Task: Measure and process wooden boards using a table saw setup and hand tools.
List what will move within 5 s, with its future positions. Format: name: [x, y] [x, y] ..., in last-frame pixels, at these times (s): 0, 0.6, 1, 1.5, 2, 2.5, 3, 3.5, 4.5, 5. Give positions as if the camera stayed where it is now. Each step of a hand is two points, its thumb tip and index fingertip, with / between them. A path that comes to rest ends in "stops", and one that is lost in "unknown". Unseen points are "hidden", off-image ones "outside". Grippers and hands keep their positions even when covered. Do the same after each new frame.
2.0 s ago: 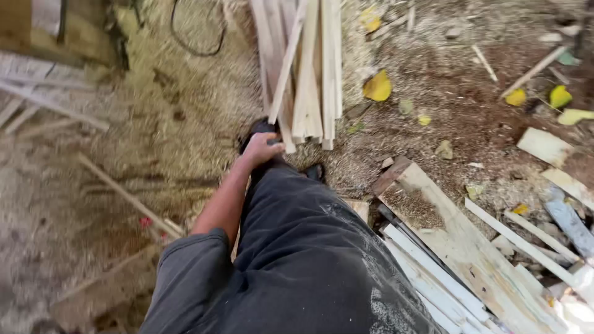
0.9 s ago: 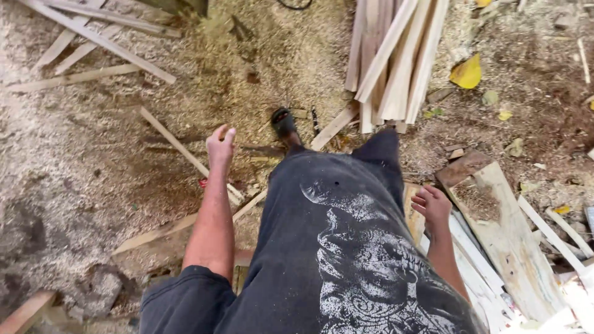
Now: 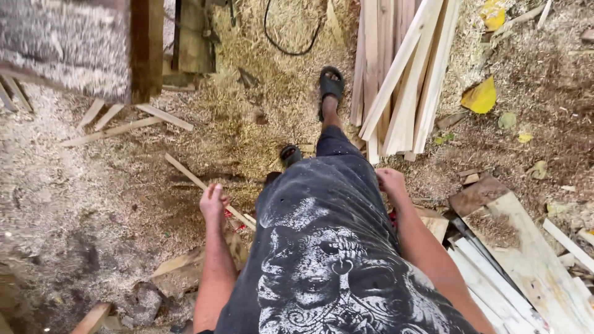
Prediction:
long pale wooden board: [394, 67] [394, 67] [394, 67] [409, 67] [427, 58] [416, 75] [450, 62] [499, 73] [430, 89] [375, 72]
left hand: [222, 185]/[217, 183] [243, 166]/[236, 159] [286, 158]/[273, 152] [284, 185]/[271, 151] [301, 157]/[287, 128] [370, 125]/[368, 105] [411, 126]/[410, 99] [482, 121]/[478, 95] [253, 156]/[247, 152] [250, 178]/[249, 174]
right hand: [376, 169]/[376, 171] [438, 116]/[437, 120] [399, 154]/[396, 160] [373, 130]/[393, 131] [384, 107]/[387, 109] [394, 88]/[411, 74] [420, 101]/[416, 92] [553, 137]/[479, 109] [412, 156]/[429, 144] [355, 142]/[362, 143]

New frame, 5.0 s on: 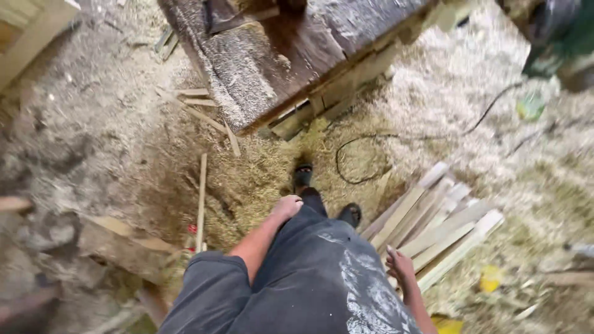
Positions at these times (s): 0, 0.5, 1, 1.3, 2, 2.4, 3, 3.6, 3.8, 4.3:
black-handled metal try square: [239, 20] [239, 20] [251, 69] [297, 111] [355, 22] [305, 42] stops
left hand: [307, 203]/[305, 200] [226, 82]/[225, 80] [217, 49]/[210, 53] [277, 84]/[274, 78] [299, 138]/[273, 102] [271, 124]/[227, 94] [271, 137]/[229, 104] [274, 161]/[244, 123] [274, 160]/[253, 120] [279, 155]/[262, 116]
right hand: [390, 247]/[389, 254] [389, 198]/[390, 201] [345, 174]/[352, 168] [314, 140]/[324, 112] [383, 56]/[394, 44] [395, 72]/[389, 80] [408, 43]/[409, 53] [435, 86]/[431, 87] [458, 97]/[452, 99] [419, 131]/[418, 126]

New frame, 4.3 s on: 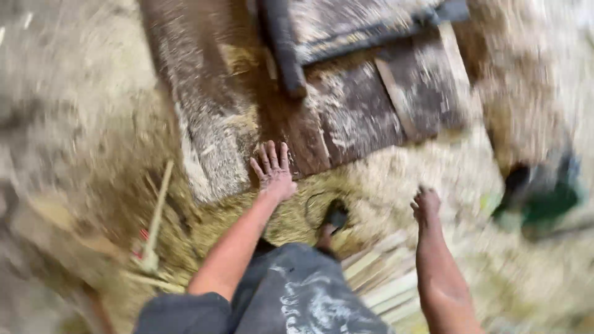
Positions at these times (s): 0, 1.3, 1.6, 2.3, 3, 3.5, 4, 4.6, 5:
long pale wooden board: [388, 292] [381, 277] [384, 279] [384, 223] [313, 158] [302, 141] [304, 136] [306, 128] [304, 124]
right hand: [421, 190]/[420, 184] [340, 301]/[357, 312] [349, 307]/[358, 312] outside/[352, 328] [351, 259]/[361, 240] [345, 254]/[349, 229] [349, 254]/[352, 228] [348, 246]/[352, 221] [347, 242]/[348, 216]

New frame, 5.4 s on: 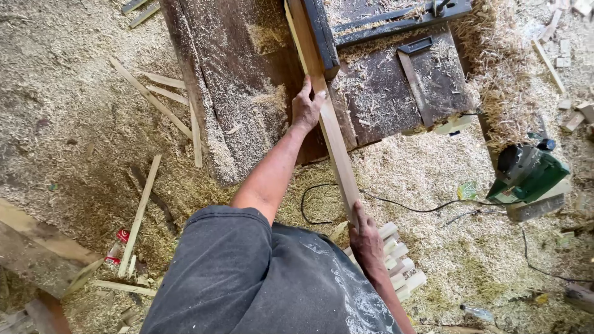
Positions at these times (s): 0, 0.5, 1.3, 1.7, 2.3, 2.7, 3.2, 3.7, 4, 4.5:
long pale wooden board: [327, 109] [324, 114] [327, 115] [312, 99] [316, 96] [313, 87] [315, 70] [314, 77] [317, 76] [317, 52]
left hand: [322, 90]/[303, 74] [321, 106]/[305, 88] [326, 116]/[307, 96] [312, 96]/[291, 79] [335, 145]/[314, 120] [332, 128]/[309, 105] [337, 117]/[315, 91] [338, 131]/[314, 105] [339, 123]/[314, 98] [338, 105]/[315, 79]
right hand: [350, 228]/[359, 202] [361, 243]/[366, 222] [363, 236]/[367, 214] [353, 215]/[355, 193] [355, 217]/[357, 195] [352, 200]/[355, 178] [349, 176]/[352, 152] [346, 172]/[348, 146] [346, 165]/[349, 138] [341, 158]/[348, 133]

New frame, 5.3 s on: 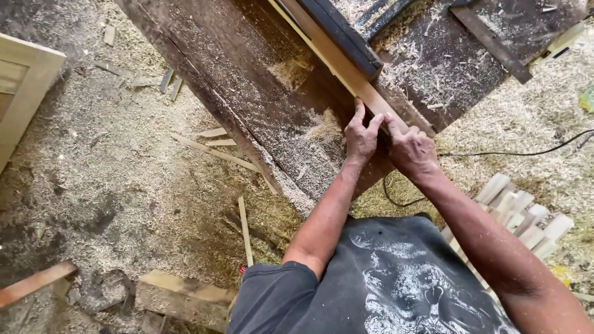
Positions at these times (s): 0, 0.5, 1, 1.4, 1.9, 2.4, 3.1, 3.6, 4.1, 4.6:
long pale wooden board: [334, 58] [328, 49] [317, 32] [366, 80] [508, 271] outside [407, 187] [412, 164] [401, 153] [396, 147]
left hand: [380, 115]/[356, 97] [370, 100]/[345, 84] [361, 99]/[338, 81] [395, 163]/[388, 141] [460, 288]/[495, 245] outside [393, 166]/[369, 151] [392, 139]/[373, 124] [384, 131]/[363, 116] [380, 124]/[360, 112]
right hand: [395, 137]/[389, 113] [387, 118]/[380, 96] [381, 105]/[379, 89] [422, 180]/[433, 173] outside outside [479, 327]/[488, 309] [502, 290]/[496, 283] [494, 274]/[485, 271] [491, 268]/[482, 265]

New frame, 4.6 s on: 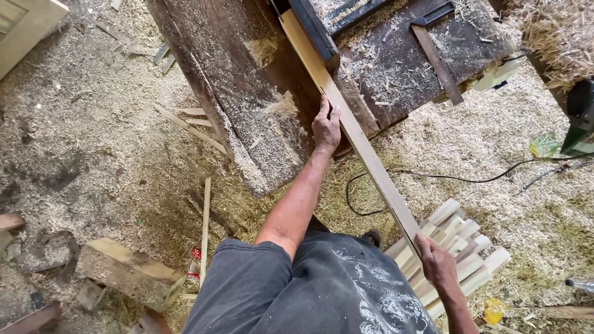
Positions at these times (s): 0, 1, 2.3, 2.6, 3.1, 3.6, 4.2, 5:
long pale wooden board: [351, 128] [345, 105] [340, 99] [342, 103] [383, 195] [392, 255] outside outside
thin pale wooden strip: hidden hidden hidden hidden [363, 172] [449, 260] [507, 312] outside
left hand: [337, 106]/[321, 94] [352, 119]/[328, 104] [349, 96]/[325, 82] [349, 108]/[326, 95] [388, 197]/[389, 199] [463, 272]/[465, 260] [544, 313]/[529, 297] outside/[515, 304]
right hand: [422, 236]/[418, 236] [410, 207]/[403, 208] [399, 184]/[393, 193] [402, 194]/[398, 203] outside/[452, 332] outside outside outside

